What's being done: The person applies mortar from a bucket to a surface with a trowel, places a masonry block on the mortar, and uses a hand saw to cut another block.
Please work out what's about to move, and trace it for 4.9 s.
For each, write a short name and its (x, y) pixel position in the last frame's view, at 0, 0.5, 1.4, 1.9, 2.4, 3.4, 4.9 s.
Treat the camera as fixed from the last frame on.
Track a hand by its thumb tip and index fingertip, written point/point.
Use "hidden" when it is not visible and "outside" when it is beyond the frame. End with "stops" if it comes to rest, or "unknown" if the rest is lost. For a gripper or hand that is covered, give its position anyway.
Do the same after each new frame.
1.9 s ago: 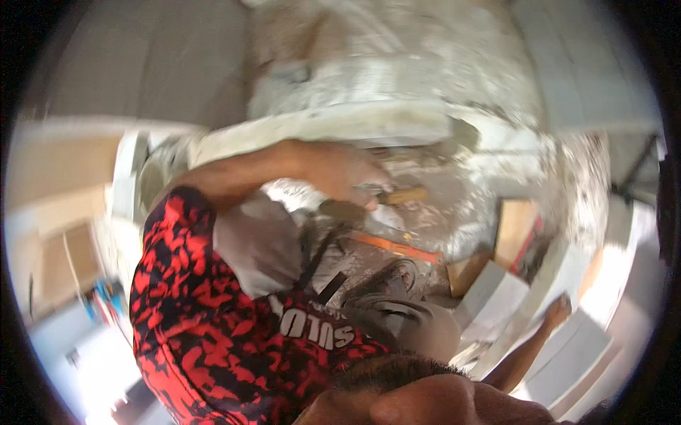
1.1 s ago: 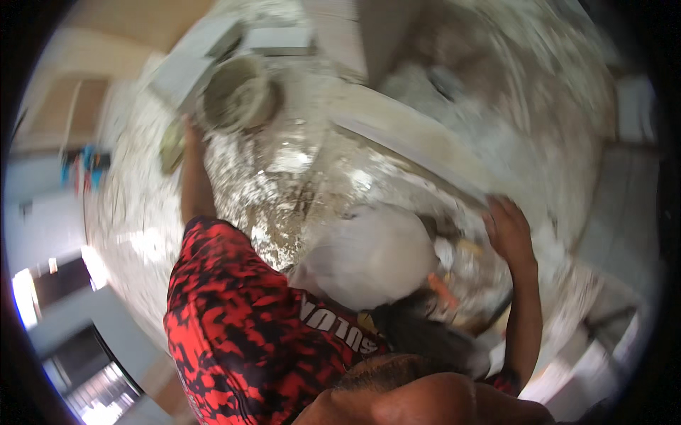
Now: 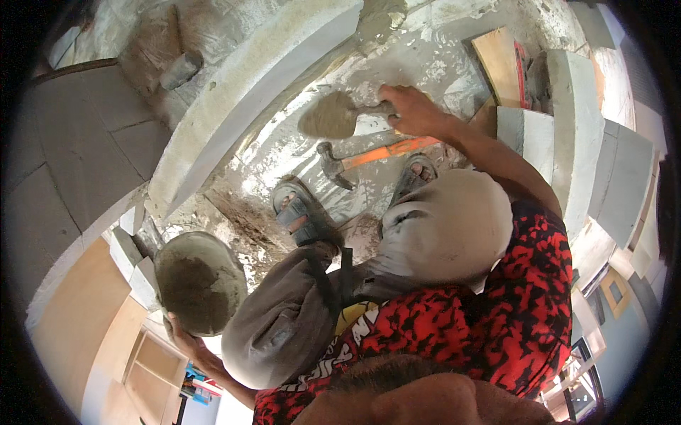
trowel with wooden handle: (349, 113) (425, 39) (434, 124) (427, 148) (412, 150) (447, 16) (438, 16)
mortar bucket: (200, 284) (244, 237) (416, 118) (418, 112) (388, 106) (359, 119) (359, 119)
left hand: (169, 315)/(167, 305) (205, 258)/(192, 238) (389, 97)/(390, 80) (393, 96)/(389, 81) (334, 103)/(332, 92) (223, 86)/(214, 74) (237, 104)/(231, 88)
right hand: (392, 118)/(383, 98) (434, 94)/(437, 71) (468, 156)/(465, 126) (448, 192)/(442, 166) (464, 185)/(443, 159) (452, 38)/(454, 36) (451, 29)/(454, 23)

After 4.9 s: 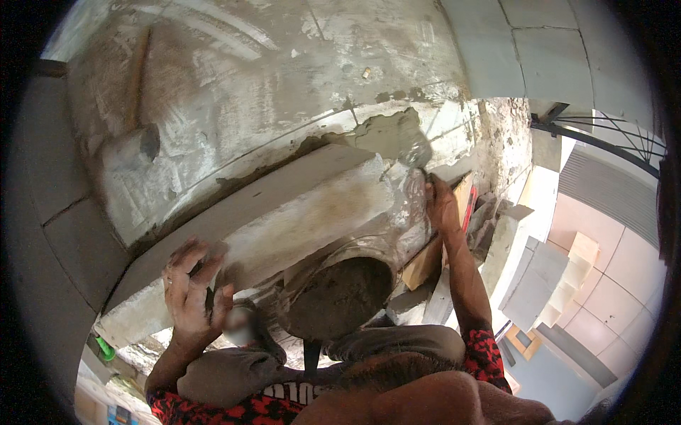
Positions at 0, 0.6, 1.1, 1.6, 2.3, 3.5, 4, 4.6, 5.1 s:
trowel with wooden handle: (419, 159) (437, 143) (432, 153) (448, 131) (401, 160) (348, 288) (352, 317) (424, 267) (456, 136)
mortar bucket: (338, 292) (338, 292) (338, 292) (338, 292) (338, 292) (347, 289) (353, 288) (339, 285) (335, 287)
left hand: (228, 284)/(217, 257) (225, 280)/(215, 255) (237, 284)/(226, 255) (248, 291)/(239, 251) (241, 285)/(228, 247) (312, 296)/(307, 263) (324, 307)/(317, 287) (282, 288)/(268, 263) (278, 239)/(263, 182)
right hand: (429, 185)/(433, 175) (448, 165)/(446, 162) (443, 172)/(438, 174) (458, 153)/(449, 150) (417, 177)/(411, 182) (374, 308)/(371, 287) (367, 336)/(364, 317) (437, 300)/(425, 280) (435, 148)/(444, 145)

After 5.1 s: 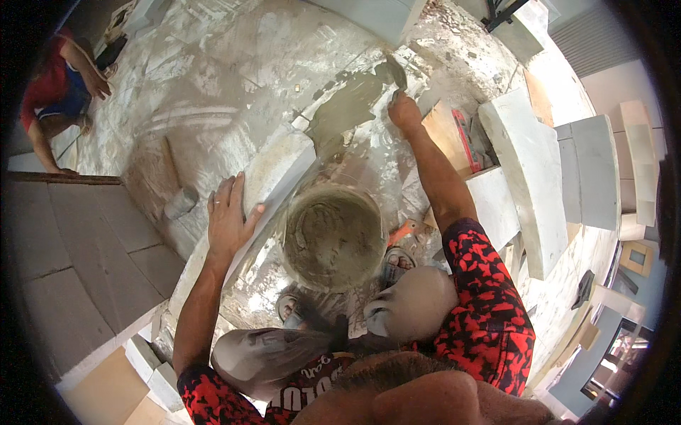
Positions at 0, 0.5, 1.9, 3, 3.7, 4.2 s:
trowel with wooden handle: (399, 83) (404, 88) (382, 84) (383, 256) (403, 78) (396, 82)
mortar bucket: (333, 237) (333, 237) (333, 237) (361, 230) (331, 236) (331, 236)
left hand: (262, 207)/(238, 176) (259, 214)/(235, 180) (260, 210)/(237, 179) (331, 228)/(318, 215) (268, 199)/(257, 164) (271, 198)/(262, 164)
right hand: (389, 103)/(398, 97) (417, 95)/(418, 94) (402, 99)/(405, 90) (407, 276)/(393, 258) (405, 110)/(408, 95) (400, 93)/(402, 96)

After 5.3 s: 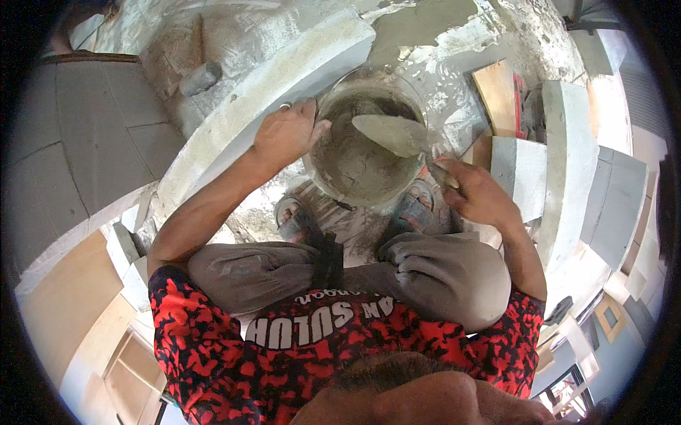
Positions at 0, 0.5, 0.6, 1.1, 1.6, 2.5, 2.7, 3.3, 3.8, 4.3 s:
trowel with wooden handle: (415, 143) (402, 164) (410, 182) (431, 164) (406, 184) (490, 13) (501, 25) (493, 17) (495, 19) (481, 24)
mortar bucket: (367, 143) (406, 148) (411, 147) (419, 151) (405, 143) (382, 133) (385, 136) (380, 134) stops
left hand: (324, 124)/(310, 109) (390, 131)/(378, 109) (392, 133)/(379, 114) (406, 143)/(390, 123) (388, 125)/(374, 108) (335, 110)/(330, 96) (336, 111)/(329, 99) (337, 109)/(326, 102) (334, 110)/(322, 103) (335, 108)/(327, 100)
right hand: (450, 192)/(446, 158) (425, 198)/(420, 175) (435, 213)/(427, 190) (439, 205)/(434, 182) (444, 209)/(428, 194) (473, 12)/(485, 17) (490, 26)/(491, 28) (490, 25)/(493, 29) (499, 27)/(501, 32) (489, 34)/(490, 34)

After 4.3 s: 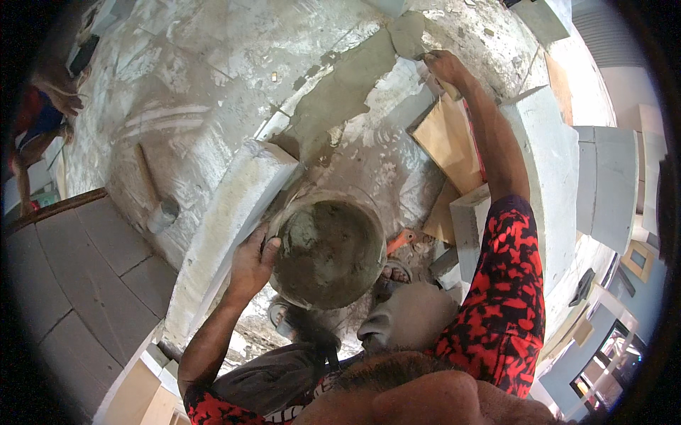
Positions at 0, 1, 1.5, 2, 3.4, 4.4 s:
trowel with wooden handle: (415, 49) (333, 138) (370, 107) (378, 238) (312, 164) (320, 176)
mortar bucket: (327, 250) (326, 250) (326, 251) (355, 259) (271, 281) (272, 283)
left hand: (277, 241)/(271, 226) (279, 239)/(273, 223) (279, 237)/(272, 223) (327, 246)/(314, 225) (226, 278)/(220, 260) (228, 278)/(221, 261)
right hand: (427, 58)/(429, 56) (350, 143)/(350, 135) (405, 137)/(401, 116) (416, 260)/(407, 241) (314, 208)/(317, 181) (334, 227)/(331, 193)

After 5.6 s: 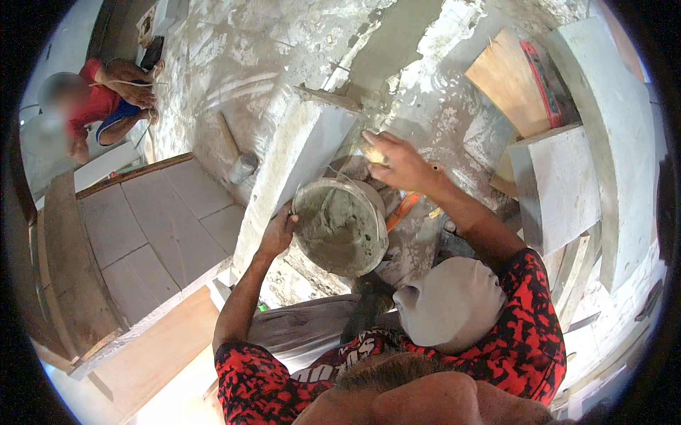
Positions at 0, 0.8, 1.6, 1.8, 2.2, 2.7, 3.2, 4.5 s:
trowel with wooden handle: (353, 113) (367, 111) (393, 140) (381, 111) (363, 110) (385, 169) (377, 249) (377, 249)
mortar bucket: (339, 224) (339, 226) (337, 230) (337, 229) (337, 231) (339, 225) (340, 224) (321, 212)
large light-gray masonry block: (612, 138) (612, 138) (612, 138) (612, 138) (612, 138) (612, 138) (612, 138) (607, 112)
left hand: (296, 215)/(294, 202) (296, 216)/(293, 202) (293, 222)/(290, 205) (292, 222)/(289, 206) (292, 222)/(290, 208) (293, 219)/(290, 205) (298, 215)/(296, 202) (568, 93)/(547, 62)
right hand: (374, 167)/(366, 133) (373, 153)/(374, 128) (397, 192)/(398, 162) (385, 160)/(384, 134) (377, 170)/(370, 136) (417, 229)/(402, 194) (446, 201)/(447, 183) unknown

